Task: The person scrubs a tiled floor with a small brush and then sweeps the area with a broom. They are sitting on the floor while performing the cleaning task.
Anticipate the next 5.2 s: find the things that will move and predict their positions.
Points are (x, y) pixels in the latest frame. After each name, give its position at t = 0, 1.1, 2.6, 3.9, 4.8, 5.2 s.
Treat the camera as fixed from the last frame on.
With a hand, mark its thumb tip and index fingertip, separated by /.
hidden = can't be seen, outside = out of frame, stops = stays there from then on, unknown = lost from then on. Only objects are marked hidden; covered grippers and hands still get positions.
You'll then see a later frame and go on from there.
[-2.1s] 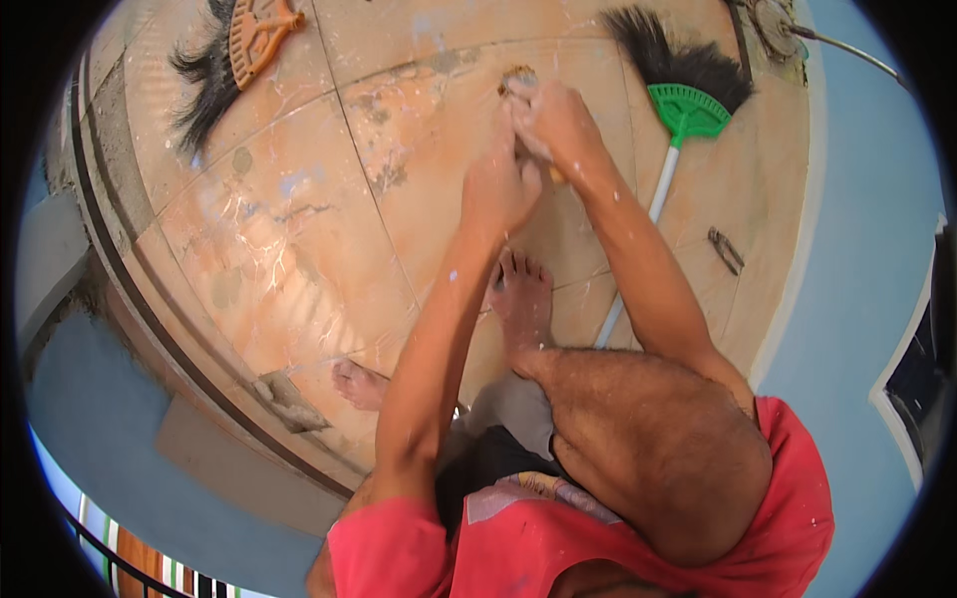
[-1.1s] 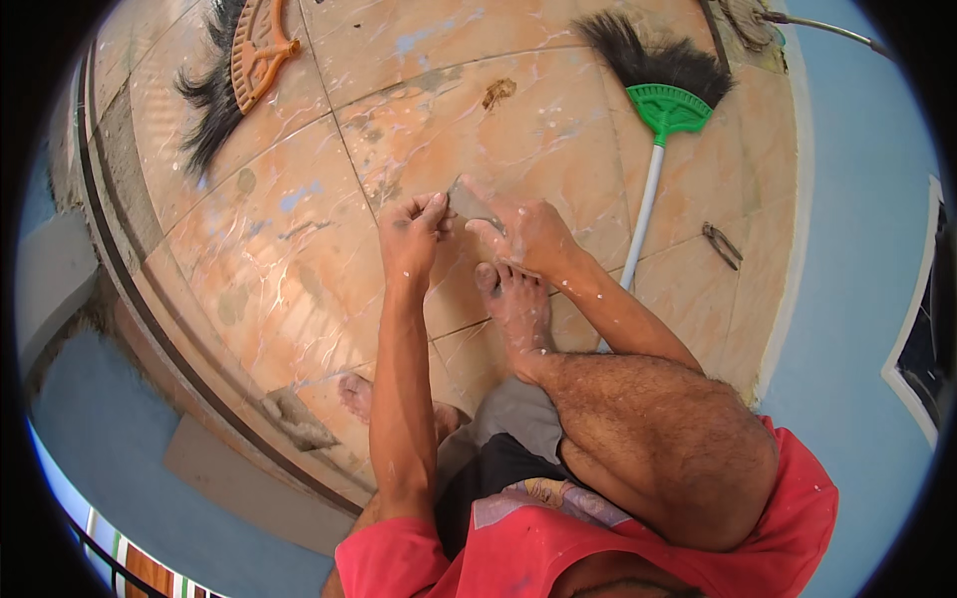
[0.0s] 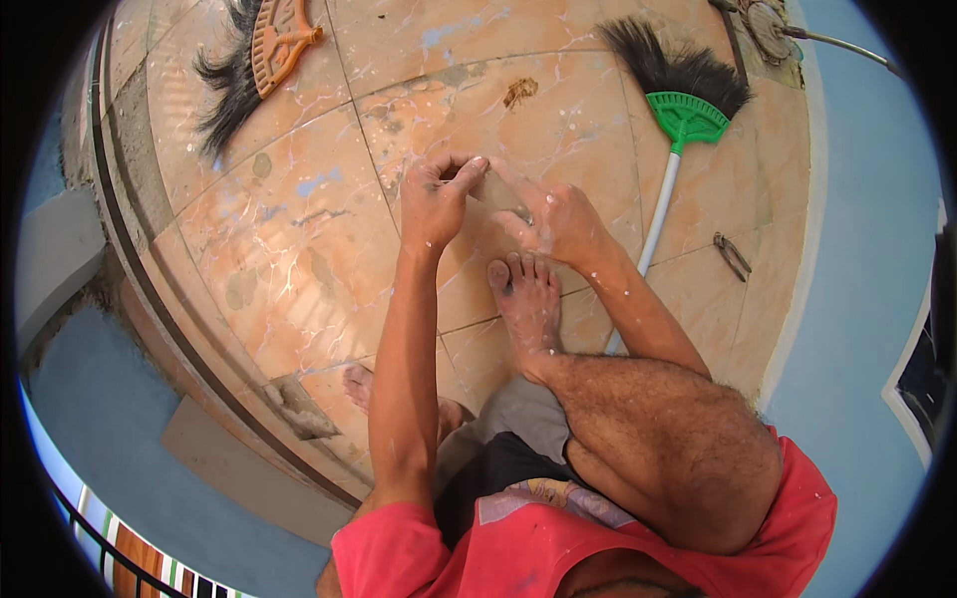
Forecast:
metal scraper with wooden handle: (499, 194) (539, 172) (536, 126) (542, 112) (548, 86) (523, 96)
left hand: (477, 160)/(479, 169) (501, 137)/(501, 137) (530, 166)/(519, 119) (524, 162)/(526, 104) (515, 124)/(527, 74) (496, 133)/(499, 93)
right hand: (504, 220)/(502, 160) (534, 158)/(522, 137) (525, 132)/(528, 119) (537, 115)/(538, 108) (542, 90)/(546, 90) (518, 106)/(519, 104)

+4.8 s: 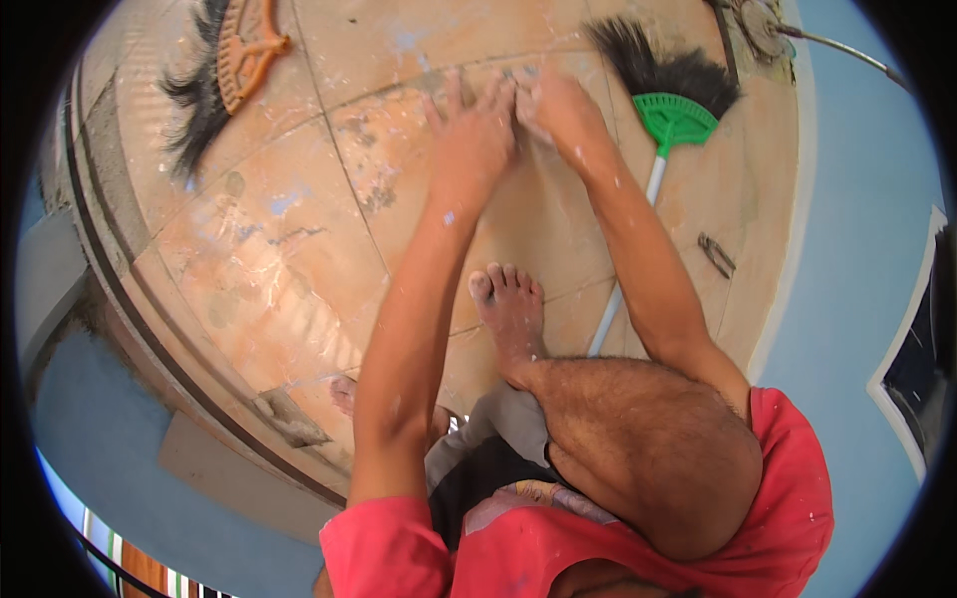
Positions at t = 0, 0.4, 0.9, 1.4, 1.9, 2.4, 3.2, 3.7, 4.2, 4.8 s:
metal scraper with wooden handle: (528, 87) (502, 98) (487, 80) (546, 177) (540, 181) (536, 238) (468, 151) (540, 248) (567, 184) (557, 129)
left hand: (493, 127)/(506, 74) (473, 138)/(477, 95) (467, 130)/(471, 87) (519, 221)/(526, 179) (514, 228)/(521, 185) (510, 287)/(512, 243) (449, 212)/(449, 158) (514, 299)/(522, 253) (533, 226)/(548, 182) (526, 174)/(541, 125)
right hand: (522, 91)/(526, 90) (497, 109)/(497, 106) (489, 106)/(492, 96) (537, 201)/(539, 172) (534, 203)/(532, 184) (533, 260)/(528, 225) (470, 175)/(464, 160) (539, 276)/(532, 242) (559, 199)/(557, 175) (552, 149)/(552, 131)

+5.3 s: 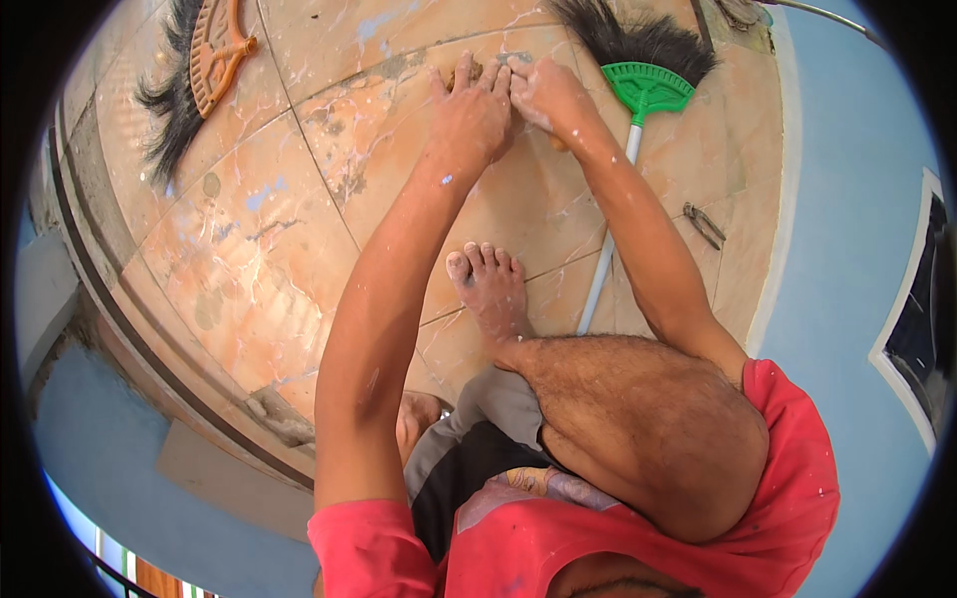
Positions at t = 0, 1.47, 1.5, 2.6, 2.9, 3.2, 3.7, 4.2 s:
metal scraper with wooden handle: (522, 73) (533, 82) (527, 93) (533, 76) (546, 113) (538, 144) (538, 144) (541, 113)
left hand: (492, 116)/(503, 68) (491, 124)/(504, 78) (489, 140)/(506, 92) (502, 127)/(513, 84) (517, 160)/(527, 117) (506, 195)/(517, 146) (502, 196)/(515, 148) (507, 157)/(519, 110)
right hand: (517, 88)/(516, 77) (515, 94)/(516, 78) (516, 109)/(517, 91) (523, 98)/(527, 86) (538, 135)/(539, 123) (531, 167)/(533, 149) (530, 167)/(532, 154) (532, 132)/(534, 123)

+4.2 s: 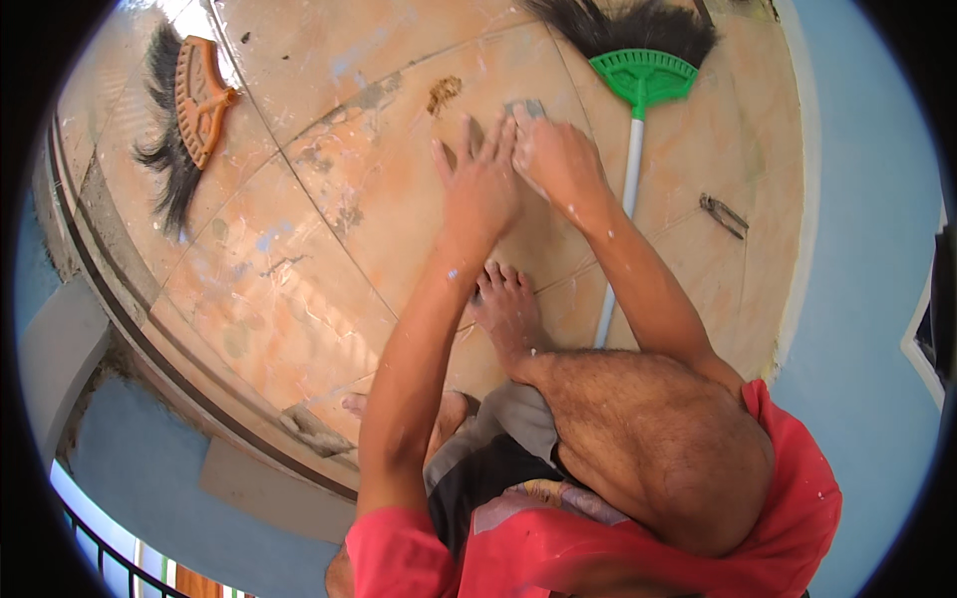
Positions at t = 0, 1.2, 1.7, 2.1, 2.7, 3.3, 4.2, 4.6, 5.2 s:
metal scraper with wooden handle: (529, 118) (565, 164) (570, 155) (562, 137) (568, 138) (572, 138) (551, 58) (598, 245) (597, 229)
left hand: (500, 169)/(506, 118) (516, 174)/(509, 124) (542, 213)/(554, 161) (535, 181)/(547, 136) (532, 189)/(549, 138) (538, 194)/(560, 142) (520, 112)/(529, 56) (564, 288)/(584, 248) (563, 275)/(576, 227)
right hand: (522, 140)/(524, 129) (557, 181)/(558, 156) (565, 178)/(564, 154) (560, 153)/(553, 132) (567, 154)/(560, 141) (572, 154)/(564, 137) (545, 68)/(539, 57) (595, 261)/(592, 240) (591, 240)/(587, 222)

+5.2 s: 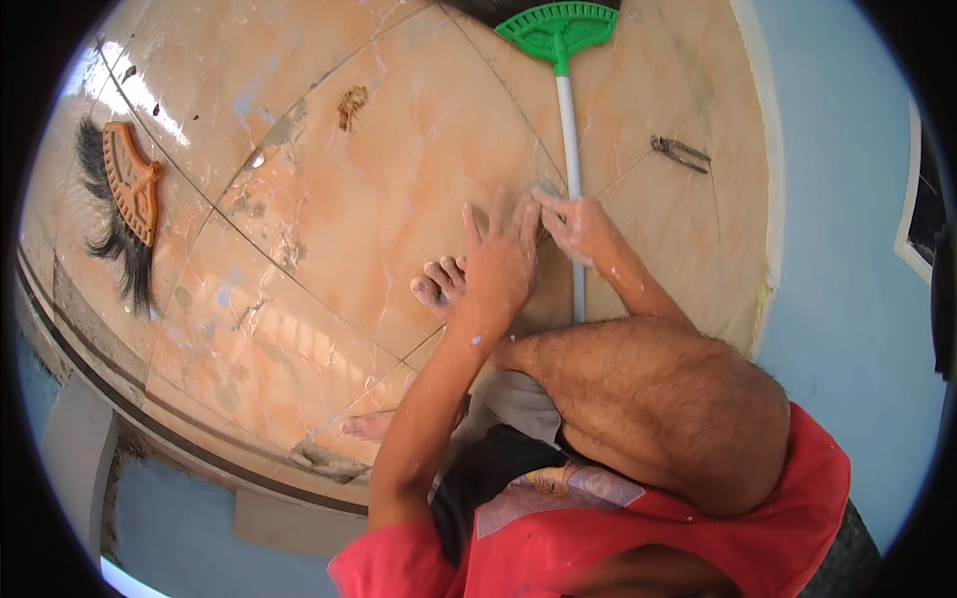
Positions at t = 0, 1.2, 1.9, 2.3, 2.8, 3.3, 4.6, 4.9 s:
metal scraper with wooden handle: (550, 197) (562, 220) (556, 207) (548, 186) (501, 211) (498, 214) (427, 116) (523, 161)
left hand: (526, 252)/(528, 200) (504, 277)/(505, 245) (515, 263)/(519, 224) (512, 263)/(510, 222) (481, 286)/(470, 245) (462, 275)/(448, 234) (443, 256)/(418, 214) (453, 244)/(423, 196)
right hand: (546, 210)/(539, 192) (553, 247)/(552, 229) (544, 212)/(547, 193) (541, 207)/(542, 188) (505, 239)/(491, 204) (495, 234)/(484, 205) (427, 144)/(427, 128) (513, 167)/(509, 148)

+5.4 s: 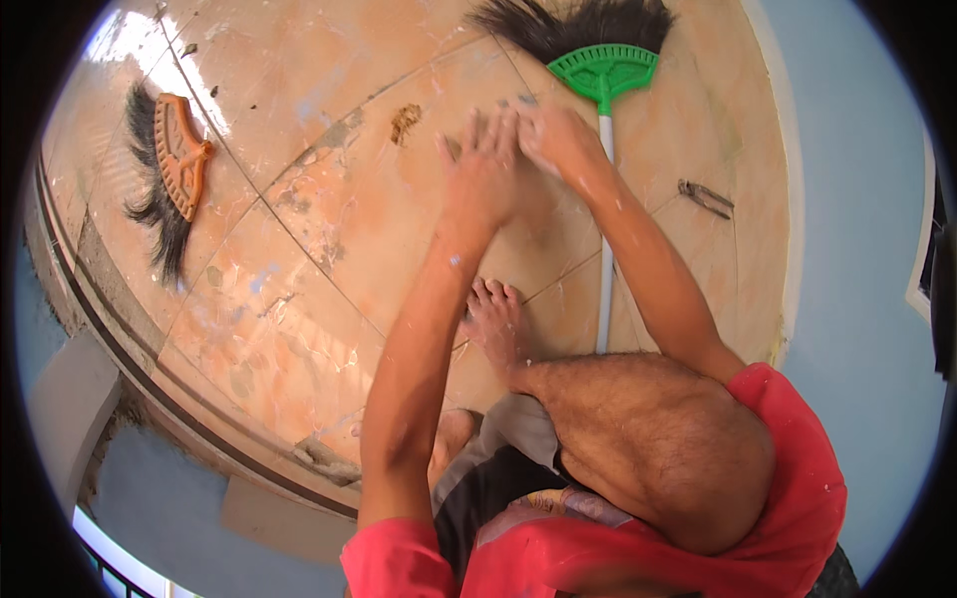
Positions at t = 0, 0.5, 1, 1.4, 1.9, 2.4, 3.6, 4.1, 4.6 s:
metal scraper with wooden handle: (528, 109) (508, 91) (491, 56) (486, 57) (509, 91) (520, 95) (460, 90) (439, 44) (422, 285)
left hand: (501, 169)/(509, 110) (483, 147)/(489, 90) (477, 96)/(471, 61) (472, 111)/(468, 64) (487, 133)/(488, 88) (500, 145)/(499, 99) (444, 141)/(438, 97) (358, 125)/(319, 68) (254, 435)/(220, 394)
right hand: (526, 127)/(521, 121) (503, 98)/(501, 94) (488, 74)/(492, 75) (485, 79)/(478, 70) (506, 101)/(502, 95) (514, 108)/(512, 97) (455, 103)/(454, 96) (420, 82)/(425, 46) (454, 306)/(425, 276)

